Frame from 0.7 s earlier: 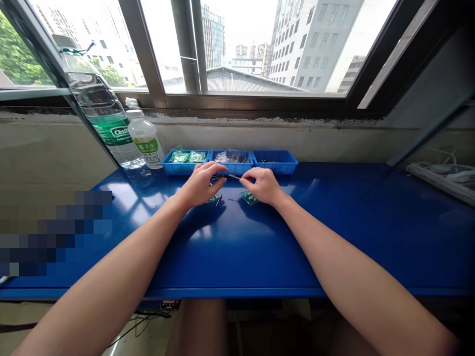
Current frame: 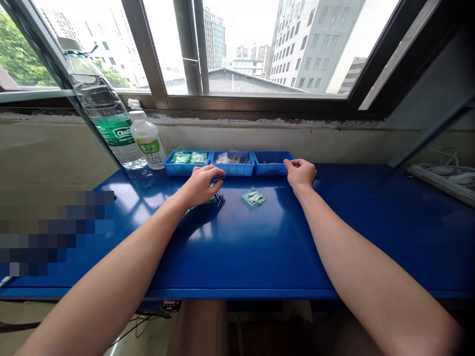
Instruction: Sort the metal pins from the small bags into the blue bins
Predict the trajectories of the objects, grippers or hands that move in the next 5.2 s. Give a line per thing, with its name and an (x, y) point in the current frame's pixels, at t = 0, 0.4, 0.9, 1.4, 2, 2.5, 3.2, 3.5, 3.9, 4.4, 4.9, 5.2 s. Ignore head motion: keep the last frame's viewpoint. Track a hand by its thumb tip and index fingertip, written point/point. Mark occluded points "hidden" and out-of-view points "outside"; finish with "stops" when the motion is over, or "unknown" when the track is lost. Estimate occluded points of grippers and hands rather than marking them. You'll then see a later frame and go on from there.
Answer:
thin metal pin: hidden hidden hidden (226, 182) (230, 184) (232, 188) (290, 159) hidden hidden hidden hidden hidden
thin metal pin: hidden hidden hidden hidden hidden hidden hidden hidden hidden (230, 185) (240, 173) (281, 155)
left hand: (221, 181)/(226, 177) (218, 192)/(223, 193) (222, 191)/(222, 195) (224, 181)/(226, 182) (232, 184)/(229, 180) (237, 191)/(234, 179) (221, 192)/(217, 191) (222, 192)/(218, 193) (223, 190)/(217, 191) (232, 183)/(224, 183) (226, 178)/(223, 176) (226, 191)/(223, 188)
right hand: (285, 160)/(287, 165) (267, 166)/(268, 170) (244, 183)/(244, 187) (243, 184)/(242, 187) (233, 187)/(229, 188) (233, 188)/(234, 197) (292, 160)/(290, 165) (293, 162)/(292, 166) (289, 159)/(288, 163) (234, 189)/(232, 188) (247, 176)/(245, 181) (284, 161)/(281, 165)

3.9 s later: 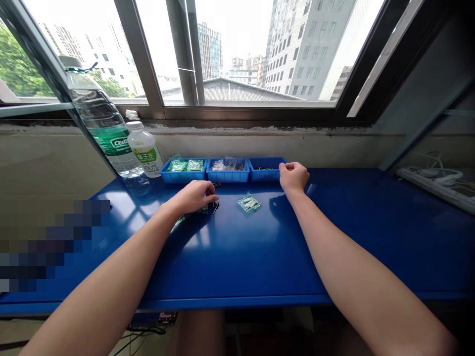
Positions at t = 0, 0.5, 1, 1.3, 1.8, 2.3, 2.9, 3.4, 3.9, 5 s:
thin metal pin: hidden (225, 192) (235, 180) (274, 162) hidden hidden hidden hidden hidden hidden
thin metal pin: hidden hidden hidden hidden hidden hidden (220, 184) (226, 188) (226, 190) (288, 165)
left hand: (219, 197)/(213, 198) (226, 190)/(219, 190) (221, 185)/(218, 183) (221, 198)/(218, 194) (220, 205)/(213, 206) (218, 199)/(213, 204) (220, 184)/(218, 186) (225, 189)/(221, 187) (226, 192)/(223, 189) (206, 183)/(207, 179)
right hand: (282, 165)/(282, 169) (229, 196)/(227, 194) (241, 183)/(239, 187) (277, 167)/(275, 171) (287, 170)/(284, 174) (290, 171)/(287, 172) (293, 170)/(290, 171) (237, 184)/(236, 184) (231, 194)/(229, 196) (289, 170)/(289, 171)

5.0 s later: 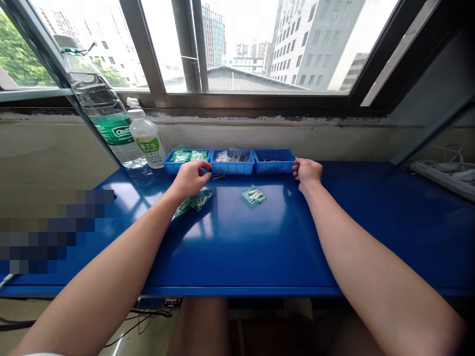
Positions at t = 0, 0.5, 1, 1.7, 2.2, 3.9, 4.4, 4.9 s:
left hand: (210, 174)/(211, 170) (211, 175)/(212, 172) (205, 174)/(211, 173) (221, 184)/(221, 176) (218, 186)/(224, 184) (220, 176)/(219, 173) (219, 179)/(219, 176) (217, 189)/(220, 190)

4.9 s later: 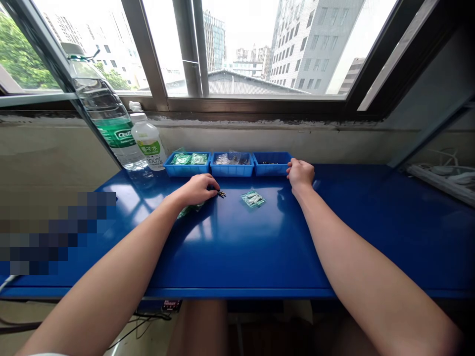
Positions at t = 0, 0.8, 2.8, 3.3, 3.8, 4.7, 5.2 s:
thin metal pin: (220, 193) (223, 175) hidden hidden hidden hidden hidden
thin metal pin: hidden hidden (219, 198) (221, 198) (225, 187) (231, 188) (249, 172)
left hand: (217, 192)/(220, 192) (219, 176)/(222, 170) (215, 189)/(220, 189) (218, 195)/(218, 198) (221, 187)/(221, 186) (232, 180)/(226, 176) (231, 179)/(226, 174)
right hand: (292, 160)/(286, 166) (256, 169)/(257, 178) unknown

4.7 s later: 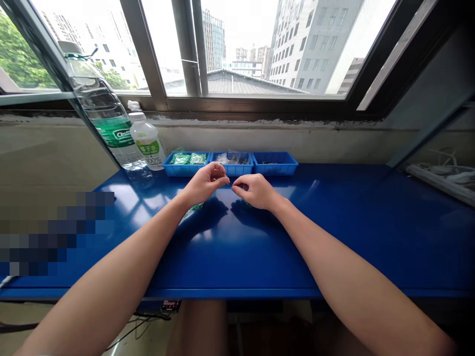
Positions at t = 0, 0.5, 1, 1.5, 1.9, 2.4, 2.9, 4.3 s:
thin metal pin: (231, 188) (249, 171) (287, 157) hidden hidden hidden hidden hidden
left hand: (231, 180)/(225, 176) (230, 179)/(226, 173) (215, 166)/(212, 168) (218, 170)/(216, 174) (221, 188)/(220, 188) (206, 178)/(215, 178) (188, 178)/(193, 177) (231, 183)/(224, 181)
right hand: (234, 188)/(233, 191) (248, 172)/(248, 179) (287, 158)/(284, 164) (289, 157)/(285, 164) (259, 170)/(261, 176) (243, 206)/(243, 192) (240, 198)/(246, 193) (229, 196)/(227, 191)

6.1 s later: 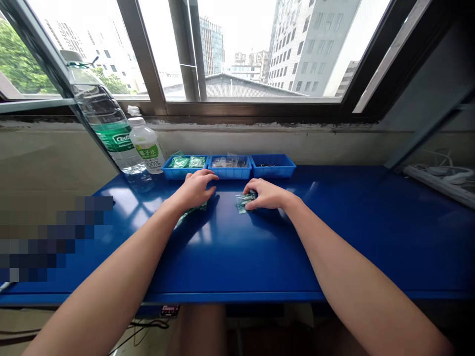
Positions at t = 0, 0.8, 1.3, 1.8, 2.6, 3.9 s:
small green and clear plastic bag: (245, 202) (223, 179) (161, 150) (182, 160) stops
small green and clear plastic bag: (199, 201) (199, 201) (199, 201) (199, 201) (199, 201) (225, 194)
left hand: (214, 186)/(219, 179) (221, 184)/(224, 183) (159, 157)/(157, 150) (184, 168)/(185, 160) (206, 189)/(203, 181) (226, 191)/(226, 189)
right hand: (247, 208)/(244, 197) (237, 192)/(236, 183) (235, 195)/(235, 191) (235, 196)/(236, 194) (235, 197)/(235, 195) (228, 196)/(235, 200)

